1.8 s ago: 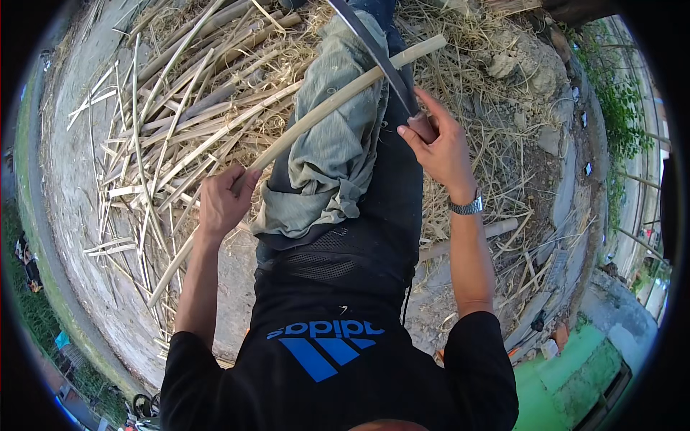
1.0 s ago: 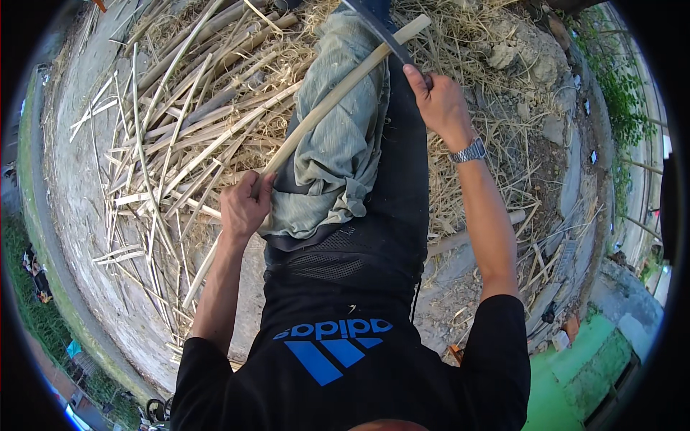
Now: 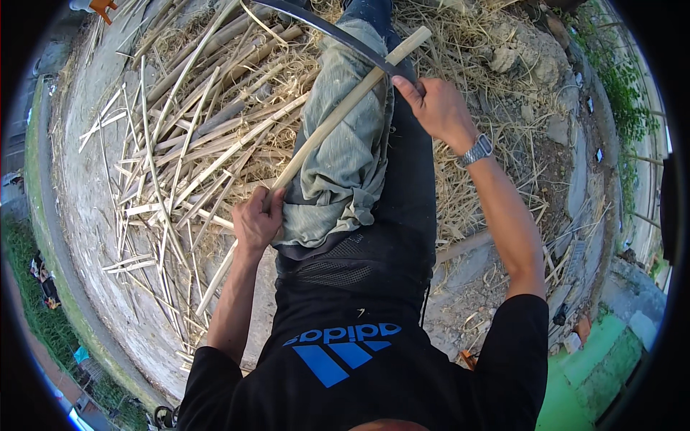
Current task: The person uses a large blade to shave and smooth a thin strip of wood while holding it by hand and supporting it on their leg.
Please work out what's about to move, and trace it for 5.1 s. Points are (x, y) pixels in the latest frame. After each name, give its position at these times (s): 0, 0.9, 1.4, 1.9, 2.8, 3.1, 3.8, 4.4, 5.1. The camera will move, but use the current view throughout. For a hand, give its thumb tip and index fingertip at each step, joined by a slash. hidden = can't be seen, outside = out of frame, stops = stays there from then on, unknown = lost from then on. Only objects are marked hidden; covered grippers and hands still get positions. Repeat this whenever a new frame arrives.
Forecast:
thin bamboo strip: (302, 154) (296, 139) (295, 135) (300, 128) (301, 134) (309, 131) (306, 130) (317, 113) (329, 112)
machete with wooden handle: (354, 44) (465, 69) (471, 75) (463, 74) (460, 62) (473, 61) (425, 72) (449, 54) (481, 44)
left hand: (282, 185)/(268, 200) (247, 155)/(239, 173) (256, 144)/(240, 163) (261, 139)/(245, 155) (272, 144)/(264, 157) (282, 139)/(271, 158) (249, 173)/(232, 167) (216, 178)/(201, 195) (232, 164)/(213, 182)
right hand: (397, 71)/(430, 100) (472, 120)/(463, 133) (481, 120)/(468, 130) (462, 106)/(458, 120) (459, 97)/(456, 113) (470, 96)/(465, 113) (437, 123)/(444, 131) (454, 91)/(457, 103) (478, 69)/(479, 82)

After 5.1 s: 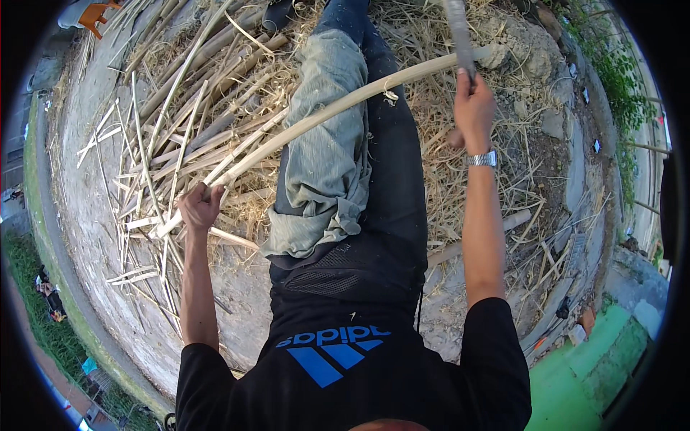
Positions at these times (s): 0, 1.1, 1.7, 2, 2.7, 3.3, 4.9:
thin bamboo strip: (313, 121) (320, 120) (322, 119) (321, 115) (325, 107) (331, 100) (334, 104)
machete with wooden handle: (461, 41) (464, 45) (365, 72) (479, 45) (393, 53) (471, 36) (386, 49)
left hand: (221, 180)/(204, 198) (232, 174)/(215, 189) (231, 173)/(214, 188) (241, 173)/(225, 189) (240, 166)/(224, 185) (246, 141)/(240, 159) (298, 113)/(289, 130)
right hand: (459, 67)/(462, 81) (463, 71)/(463, 84) (398, 106)/(407, 114) (471, 67)/(471, 83) (411, 86)/(421, 99) (468, 58)/(467, 70) (412, 79)/(419, 90)

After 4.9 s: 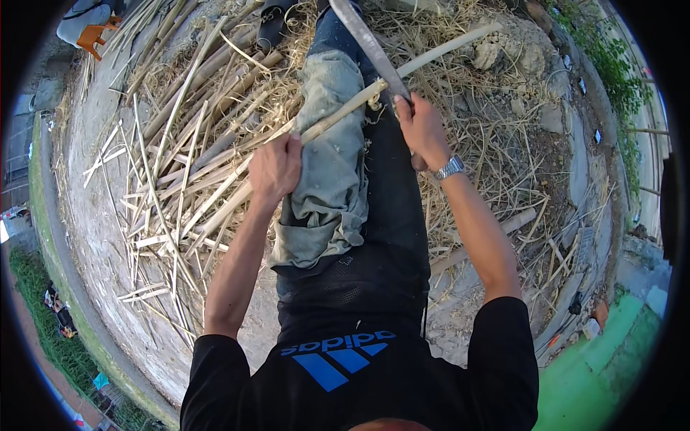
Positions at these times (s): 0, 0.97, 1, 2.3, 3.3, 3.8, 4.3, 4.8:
thin bamboo strip: (332, 120) (273, 154) (280, 154) (321, 115) (335, 129) (323, 131) (320, 135) (321, 129)
machete with wooden handle: (379, 61) (431, 87) (436, 88) (305, 105) (379, 46) (333, 67) (295, 129) (303, 104)
left hand: (298, 131)/(291, 148) (354, 216)/(357, 208) (327, 222)/(332, 209) (294, 180)/(288, 185) (298, 190)/(292, 196) (295, 195)/(286, 199) (294, 196)/(284, 200) (284, 203)/(277, 207)
right hand: (407, 90)/(415, 100) (425, 146)/(437, 145) (431, 146)/(443, 145) (349, 132)/(382, 136) (380, 80)/(410, 100) (359, 109)/(394, 122) (340, 139)/(375, 142) (352, 120)/(382, 123)

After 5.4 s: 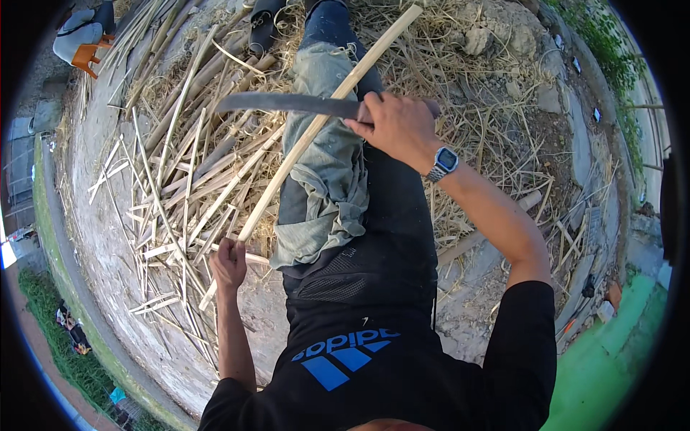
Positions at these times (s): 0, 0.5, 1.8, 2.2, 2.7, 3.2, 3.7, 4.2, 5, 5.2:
thin bamboo strip: (304, 142) (299, 143) (295, 167) (294, 164) (298, 171) (281, 181) (302, 195) (294, 188) (297, 175) (296, 172)
machete with wooden handle: (323, 106) (311, 119) (378, 48) (435, 73) (339, 42) (523, 84) (467, 116) (352, 112) (302, 84) (298, 96)
left hand: (241, 236)/(235, 247) (244, 224)/(238, 224) (278, 203)/(271, 207) (276, 205)/(268, 211) (279, 205)/(271, 210) (261, 217)/(257, 222) (293, 204)/(289, 215) (287, 195)/(288, 212) stops
right hand: (352, 114)/(380, 107) (340, 137)/(363, 123) (401, 94)/(419, 112) (412, 138)/(431, 156) (358, 115)/(380, 110) (483, 130)/(496, 140) (447, 174)/(447, 182) (391, 169)/(410, 180) (337, 113)/(369, 118) (340, 105)/(369, 106)

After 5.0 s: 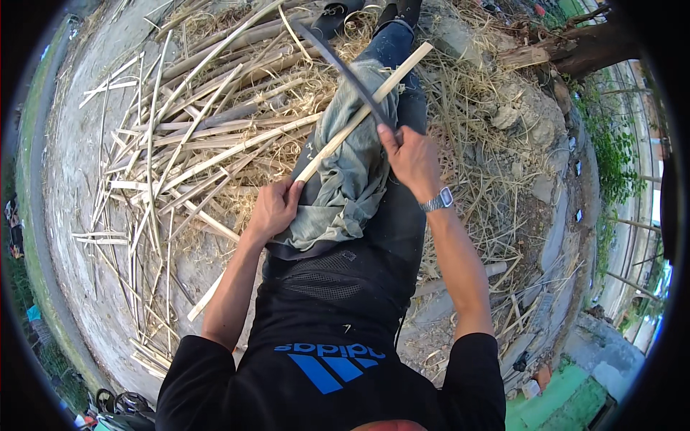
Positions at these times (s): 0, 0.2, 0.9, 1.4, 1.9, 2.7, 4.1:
thin bamboo strip: (314, 166) (314, 163) (308, 172) (288, 186) (274, 123) (299, 128) (355, 87)
machete with wooden handle: (358, 86) (349, 95) (399, 49) (478, 93) (449, 237) (564, 178) (565, 184)
left hand: (301, 178)/(292, 192) (300, 180)/(290, 193) (307, 174)/(292, 193) (272, 208)/(266, 219) (253, 158)/(242, 173) (269, 175)/(278, 183) (336, 91)/(337, 86)
right hand: (379, 126)/(400, 142) (384, 120)/(404, 132) (416, 84)/(428, 102) (474, 117)/(467, 140) (415, 248)/(416, 264) (482, 224)/(478, 238) (491, 195)/(497, 207)

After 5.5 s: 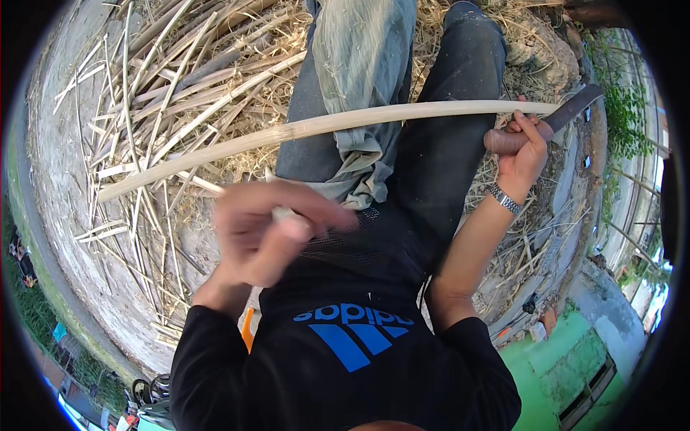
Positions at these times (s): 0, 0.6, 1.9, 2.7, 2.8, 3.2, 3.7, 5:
thin bamboo strip: (323, 124) (419, 99) (416, 78) (403, 75) (402, 74) (387, 71) (372, 76) (362, 80)
machete with wooden handle: (561, 116) (560, 108) (539, 107) (558, 120) (558, 119) (554, 113) (491, 88) (507, 92)
left hand: (293, 192)/(319, 169) (320, 114)/(297, 110) (287, 70)/(269, 62) (267, 67)/(238, 71) (268, 67)/(238, 71) (226, 77)/(201, 80) (290, 82)/(271, 73) (255, 107)/(238, 116)
right hand: (519, 110)/(531, 119) (530, 142)/(528, 143) (530, 128)/(515, 138) (540, 130)/(528, 140) (539, 130)/(526, 140) (537, 123)/(523, 130) (488, 131)/(482, 144) (503, 112)/(491, 127)

